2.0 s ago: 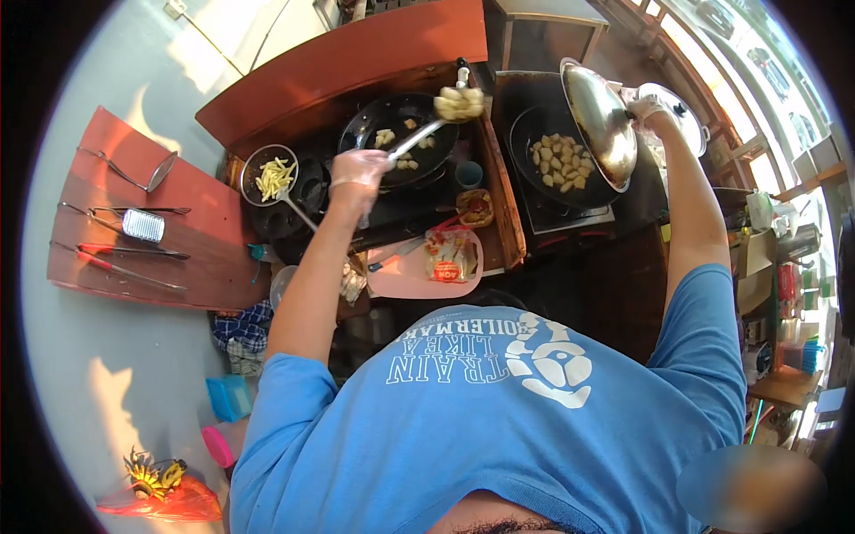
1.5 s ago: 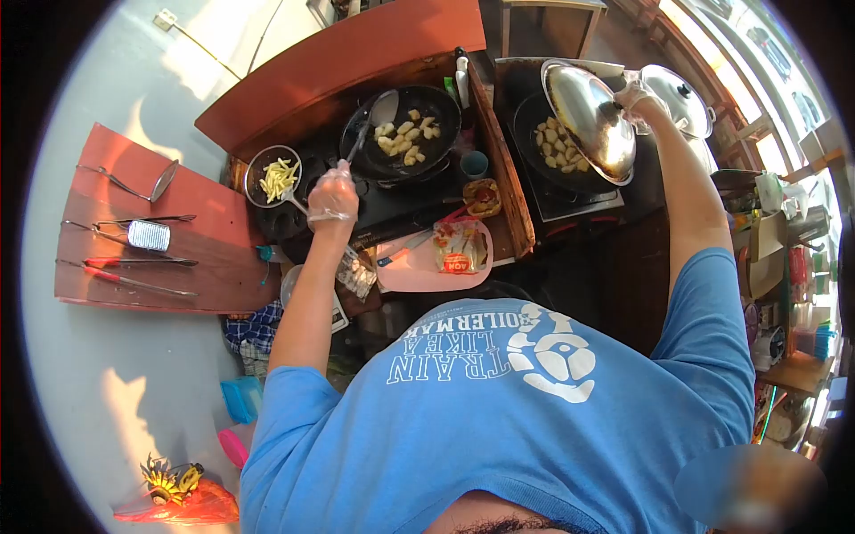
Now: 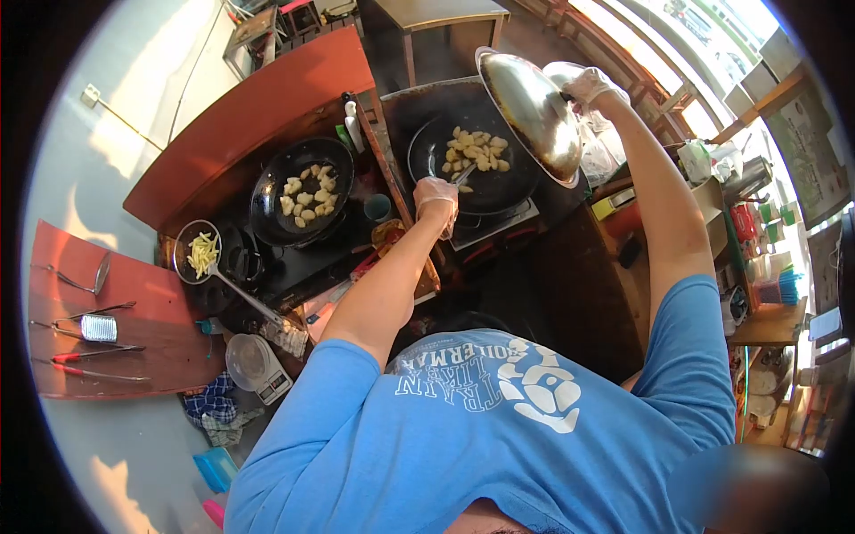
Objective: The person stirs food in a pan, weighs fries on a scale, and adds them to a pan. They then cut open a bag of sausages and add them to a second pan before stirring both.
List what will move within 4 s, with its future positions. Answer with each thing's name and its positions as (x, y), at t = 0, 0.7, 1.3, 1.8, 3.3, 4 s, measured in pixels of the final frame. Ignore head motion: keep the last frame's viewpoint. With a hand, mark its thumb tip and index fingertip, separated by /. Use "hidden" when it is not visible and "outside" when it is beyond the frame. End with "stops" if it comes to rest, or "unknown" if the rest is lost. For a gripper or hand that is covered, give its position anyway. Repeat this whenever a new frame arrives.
metal wok spatula: (464, 175) (469, 166) (476, 184) (471, 200) (256, 224) (259, 201)
large domed steel wok lid: (530, 115) (539, 123) (532, 117) (534, 118) (480, 143) (490, 148)
left hand: (438, 199)/(440, 196) (452, 172)/(450, 173) (455, 198)/(455, 197) (449, 217)/(446, 214) (242, 251)/(241, 246) (244, 244)/(242, 236)
right hand: (572, 104)/(566, 94) (580, 104)/(581, 99) (574, 103)/(570, 91) (582, 99)/(579, 93) (512, 116)/(512, 104) (511, 111)/(526, 110)

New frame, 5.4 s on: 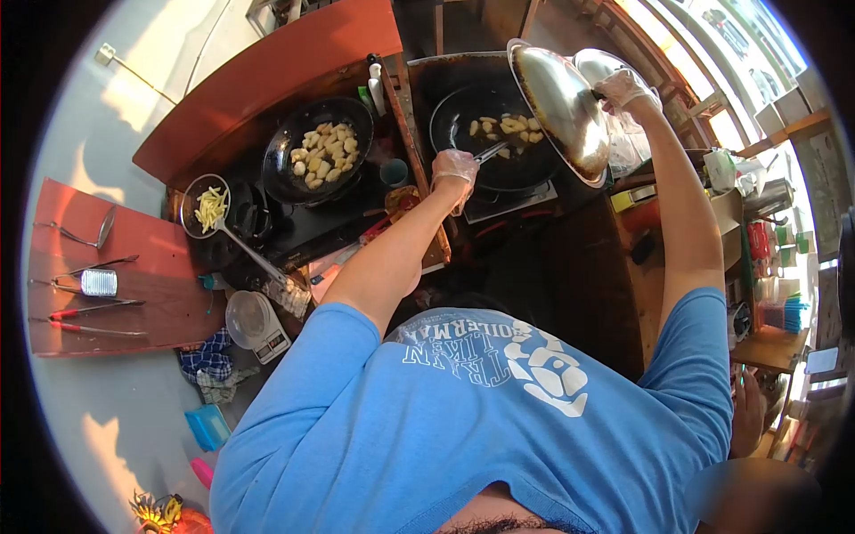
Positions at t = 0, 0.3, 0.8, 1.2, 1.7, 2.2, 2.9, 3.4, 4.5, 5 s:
metal wok spatula: (492, 152) (493, 167) (493, 186) (496, 184) (472, 169) (289, 164) (267, 162) (270, 178) (285, 159) (281, 172)
large domed steel wok lid: (560, 111) (561, 115) (559, 118) (558, 120) (554, 116) (525, 118) (524, 127) (527, 131) stops
left hand: (472, 157)/(473, 160) (471, 177)/(467, 168) (466, 204)/(465, 210) (472, 211)/(470, 210) (443, 182)/(444, 183) (271, 197)/(269, 188) (259, 203)/(256, 193) (249, 215)/(249, 207) (267, 185)/(270, 181) (261, 211)/(260, 201)
right hand: (591, 90)/(600, 96) (593, 92)/(601, 96) (592, 100)/(601, 97) (588, 97)/(597, 97) (597, 100)/(600, 93) (560, 90)/(565, 90) (558, 87)/(568, 95) (561, 100)/(571, 104) (563, 121)/(567, 113) (565, 122)/(566, 111)

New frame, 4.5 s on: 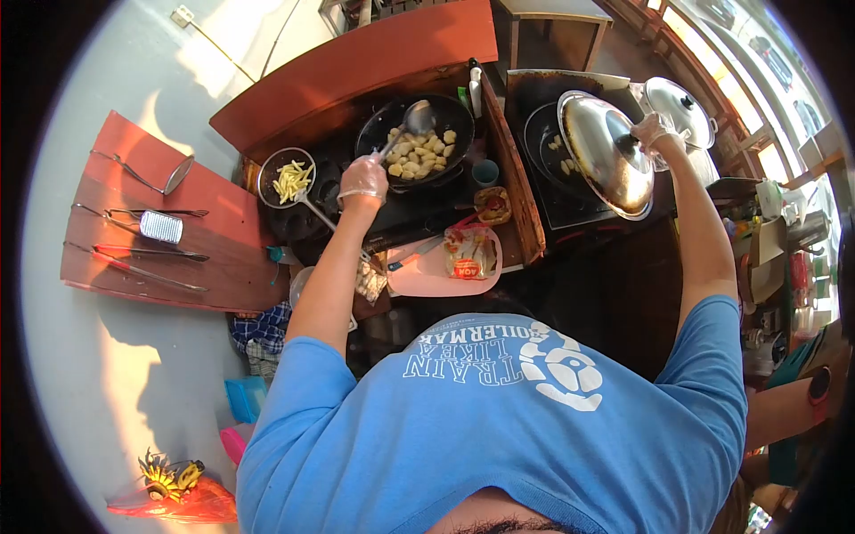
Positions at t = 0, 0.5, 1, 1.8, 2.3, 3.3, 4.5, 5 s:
metal wok spatula: (397, 138) (395, 148) (368, 160) (378, 158) (364, 163) (565, 136) (581, 156) (595, 169)
large domed steel wok lid: (607, 154) (606, 153) (609, 159) (614, 158) (614, 161) (630, 143) (651, 145) (651, 146)
left hand: (376, 159)/(378, 156) (369, 182)/(368, 172) (348, 196)/(346, 185) (353, 198)/(351, 187) (340, 201)/(338, 190) (546, 148)/(541, 147) (570, 167)/(568, 172) (574, 180)/(568, 176)
right hand: (641, 143)/(644, 136) (641, 144)/(643, 134) (636, 133)/(646, 136) (644, 134)/(646, 136) (642, 129)/(648, 138) (664, 143)/(661, 131) (680, 123)/(680, 130) (681, 122)/(682, 133)

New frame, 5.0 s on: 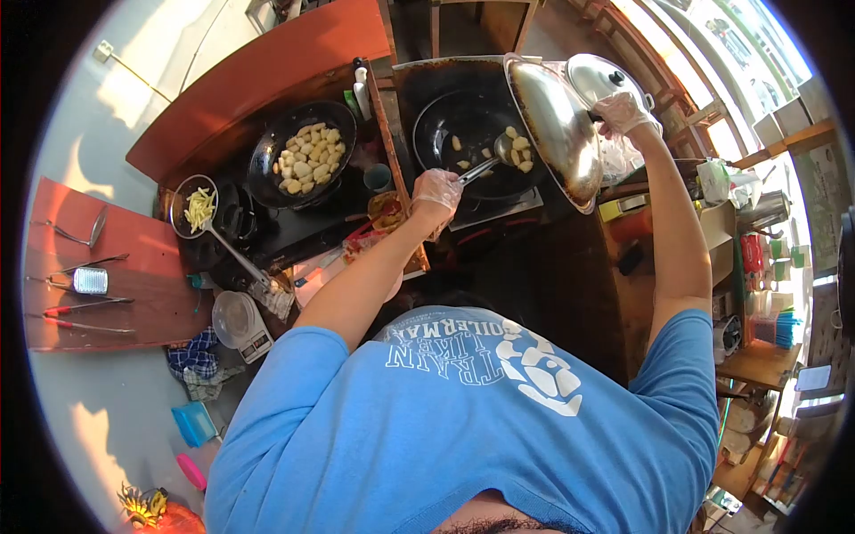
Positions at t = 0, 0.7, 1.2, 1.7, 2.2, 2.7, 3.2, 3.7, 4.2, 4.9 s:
metal wok spatula: (485, 166) (471, 191) (470, 196) (348, 162) (261, 182) (404, 139) (466, 149) (473, 188) (472, 198) (450, 169)
large domed steel wok lid: (553, 132) (548, 136) (551, 139) (550, 134) (524, 139) (540, 136) stops
left hand: (459, 181)/(455, 176) (438, 216)/(439, 210) (438, 210)/(438, 204) (313, 201)/(315, 191) (245, 219)/(245, 223) (370, 168)/(372, 168) (443, 155)/(441, 152) (432, 202)/(432, 194) (435, 213)/(436, 208) (417, 183)/(415, 182)
right hand: (592, 102)/(594, 114) (586, 104)/(592, 119) (586, 118)/(595, 122) (597, 128)/(596, 116) (575, 127)/(571, 120) (590, 132)/(588, 119) (592, 126)/(592, 118) (582, 107)/(590, 113) (587, 121)/(586, 111) (590, 116)/(587, 108)

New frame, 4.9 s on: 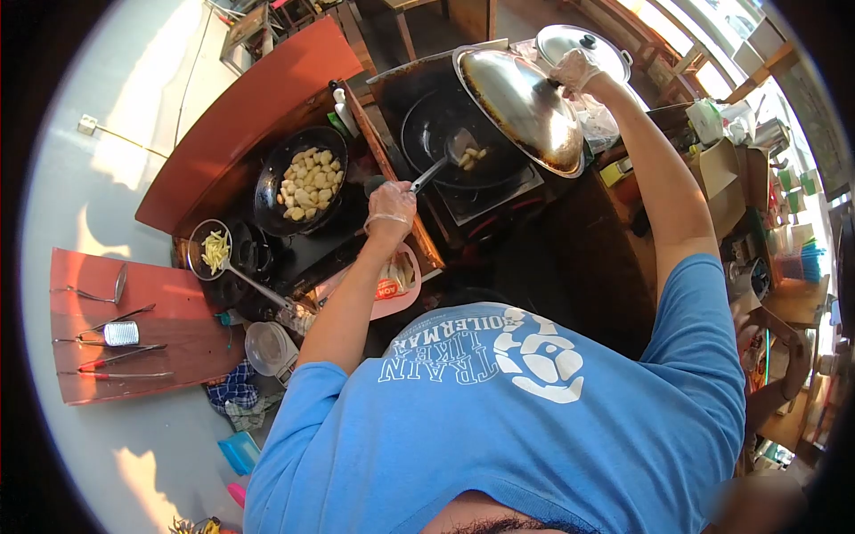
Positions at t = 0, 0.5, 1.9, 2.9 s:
metal wok spatula: (438, 166) (466, 181) (480, 169) (439, 179)
left hand: (409, 185)/(408, 185) (425, 211)/(426, 203) (451, 193)/(451, 186) (411, 211)/(410, 207)
right hand: (564, 83)/(558, 76) (562, 83)/(561, 76) (566, 79)/(567, 77) (546, 79)/(544, 67)

